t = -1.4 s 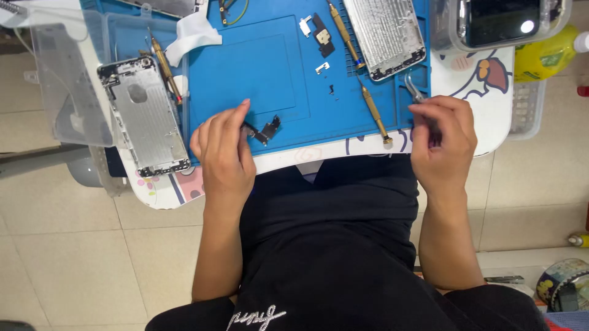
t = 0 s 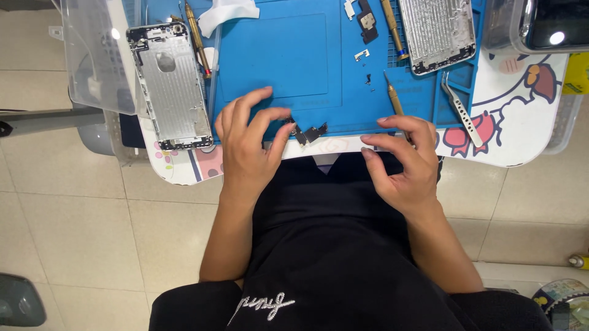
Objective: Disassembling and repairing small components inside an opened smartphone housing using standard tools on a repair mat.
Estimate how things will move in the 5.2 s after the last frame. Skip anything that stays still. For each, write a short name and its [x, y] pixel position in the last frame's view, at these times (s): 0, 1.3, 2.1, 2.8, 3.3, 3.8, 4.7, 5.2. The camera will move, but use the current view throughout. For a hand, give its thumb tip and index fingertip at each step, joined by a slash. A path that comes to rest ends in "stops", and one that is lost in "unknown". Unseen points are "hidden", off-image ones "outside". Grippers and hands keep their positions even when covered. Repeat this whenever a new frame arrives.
gold precision screwdriver: [397, 103] [388, 112] [414, 110] [389, 118] [376, 121] [368, 127] [364, 126] [363, 126]
left hand: [294, 127]/[284, 108] [316, 122]/[314, 105] [347, 118]/[341, 93] [351, 110]/[342, 88] [353, 111]/[343, 84] [355, 120]/[351, 93] [358, 116]/[352, 93] [355, 114]/[352, 93]
right hand: [365, 150]/[367, 140] [412, 114]/[413, 99] [442, 100]/[429, 90] [395, 103]/[393, 97] [378, 111]/[384, 97] [373, 117]/[378, 106] stops

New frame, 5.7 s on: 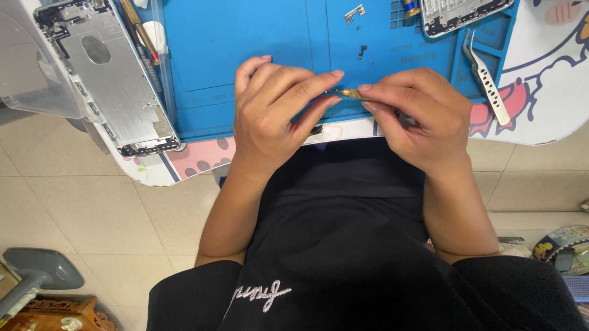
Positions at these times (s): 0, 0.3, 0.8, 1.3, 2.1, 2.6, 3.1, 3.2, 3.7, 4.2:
gold precision screwdriver: [361, 96] [360, 96] [359, 98] [379, 99] [422, 91] [425, 92] [423, 90] [421, 91] [422, 82] [423, 82]
left hand: [339, 100]/[337, 76] [339, 99]/[335, 80] [340, 100]/[337, 89] [337, 99]/[329, 93] [366, 72]/[371, 58] [361, 84]/[356, 66] [346, 111]/[332, 68] [340, 120]/[326, 77] [343, 131]/[337, 68] [346, 125]/[338, 71]
right hand: [364, 97]/[367, 88] [364, 99]/[366, 89] [365, 99]/[364, 90] [386, 101]/[385, 90] [415, 89]/[421, 79] [414, 89]/[423, 79] [416, 86]/[425, 78] [412, 90]/[421, 78] [422, 82]/[425, 66] [428, 83]/[421, 71]

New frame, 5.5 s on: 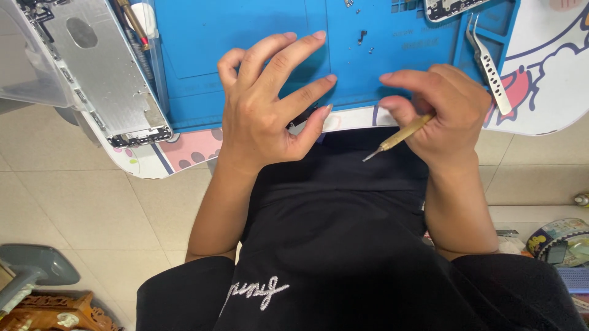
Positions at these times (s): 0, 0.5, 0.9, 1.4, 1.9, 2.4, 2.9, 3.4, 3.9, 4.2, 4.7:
gold precision screwdriver: [406, 132] [404, 135] [402, 135] [382, 127] [381, 126] [381, 125] [386, 130] [380, 130] [384, 132] [400, 180] [359, 202]
black flex cable assembly: [303, 116] [303, 116] [303, 116] [303, 116] [303, 116] [303, 116] [303, 116] [303, 116] [281, 110] [258, 137] [313, 171]
left hand: [326, 109]/[328, 85] [351, 129]/[346, 69] [344, 128]/[344, 67] [338, 119]/[338, 54] [345, 125]/[345, 63] [332, 125]/[332, 74] [336, 131]/[340, 82] [330, 130]/[341, 80] [284, 134]/[271, 97] [253, 153]/[243, 156] [288, 196]/[279, 191]
right hand: [375, 104]/[391, 78] [384, 83]/[388, 81] [384, 82]/[388, 80] [365, 83]/[369, 58] [358, 89]/[366, 59] [359, 90]/[374, 66] [367, 88]/[371, 75] [365, 87]/[367, 76] [367, 89]/[371, 80] [372, 120]/[359, 115] [318, 176]/[319, 169]

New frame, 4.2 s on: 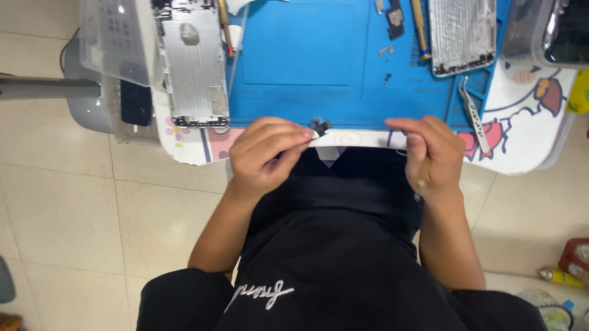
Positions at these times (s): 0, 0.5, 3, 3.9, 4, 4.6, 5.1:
gold precision screwdriver: [423, 173] [382, 198] [448, 153] [446, 143] [456, 147] [379, 199] [337, 203]
black flex cable assembly: [318, 128] [351, 166] [405, 152] [412, 174] [414, 178] [355, 201] [323, 202]
silver phone back housing: [463, 31] [463, 31] outside [351, 235] [356, 238] [356, 148] [353, 146]
left hand: [312, 139]/[309, 137] [334, 178]/[332, 168] outside [348, 202]/[360, 201] [346, 222]/[374, 217] [326, 140]/[375, 143] [322, 137]/[374, 141]
right hand: [406, 125]/[393, 123] [347, 176]/[351, 168] [427, 154]/[433, 143] [429, 157]/[426, 149] [431, 164]/[428, 159] [358, 201]/[360, 191] [332, 207]/[327, 195]

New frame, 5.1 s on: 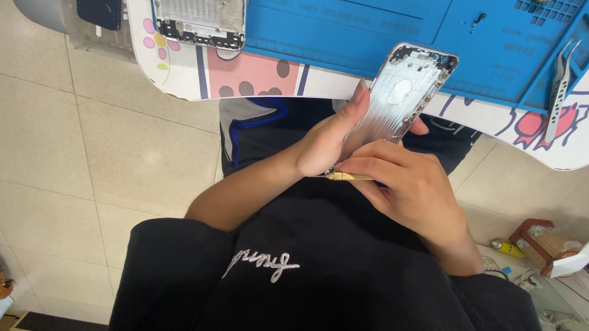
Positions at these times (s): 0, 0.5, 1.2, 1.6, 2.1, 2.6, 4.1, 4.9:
gold precision screwdriver: [354, 177] [345, 177] [353, 185] [345, 185] [352, 188] [388, 207] [384, 192] [383, 191]
black flex cable assembly: [330, 171] [331, 168] [358, 168] [358, 170] [359, 165] [360, 155] [371, 155] [372, 156]
silver phone back housing: [394, 106] [390, 103] [380, 100] [392, 99] [369, 86] [354, 79] [360, 81] [363, 82]
left hand: [355, 86]/[414, 105] [347, 77]/[411, 95] [333, 80]/[403, 88] [339, 85]/[411, 92] [309, 64]/[396, 73] [296, 58]/[385, 65] [301, 59]/[394, 65] [298, 60]/[390, 72]
right hand: [345, 181]/[343, 165] [342, 179]/[341, 164] [348, 188]/[348, 168] [348, 184]/[347, 173] [345, 203]/[357, 179] [378, 227]/[392, 191] [359, 173]/[357, 157] [355, 172]/[359, 160]

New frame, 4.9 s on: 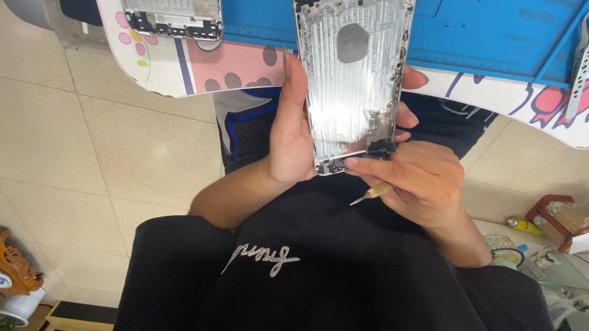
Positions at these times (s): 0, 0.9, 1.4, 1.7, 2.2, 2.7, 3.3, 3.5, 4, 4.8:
gold precision screwdriver: [381, 189] [368, 117] [377, 68] [441, 86] [571, 18] [547, 56] [562, 49] [562, 45] [553, 71] [498, 65]
black flex cable assembly: [368, 154] [374, 71] [390, 29] [398, 27] stops
silver phone back housing: [353, 76] outside outside outside stops
left hand: [283, 57]/[383, 63] [309, 91]/[342, 99] [329, 108]/[330, 70] [353, 128]/[345, 112] [397, 123]/[405, 116] [395, 94]/[393, 81] [394, 99]/[396, 76] [409, 131]/[418, 121] [408, 65]/[408, 61] [411, 60]/[406, 30]
right hand: [352, 170]/[354, 158] [354, 102]/[357, 84] [369, 61]/[367, 38] [398, 80]/[457, 36] [520, 54]/[561, 45] [533, 63]/[520, 42] [572, 47]/[529, 41] [573, 41]/[522, 43] [565, 81]/[539, 57] [517, 63]/[497, 54]

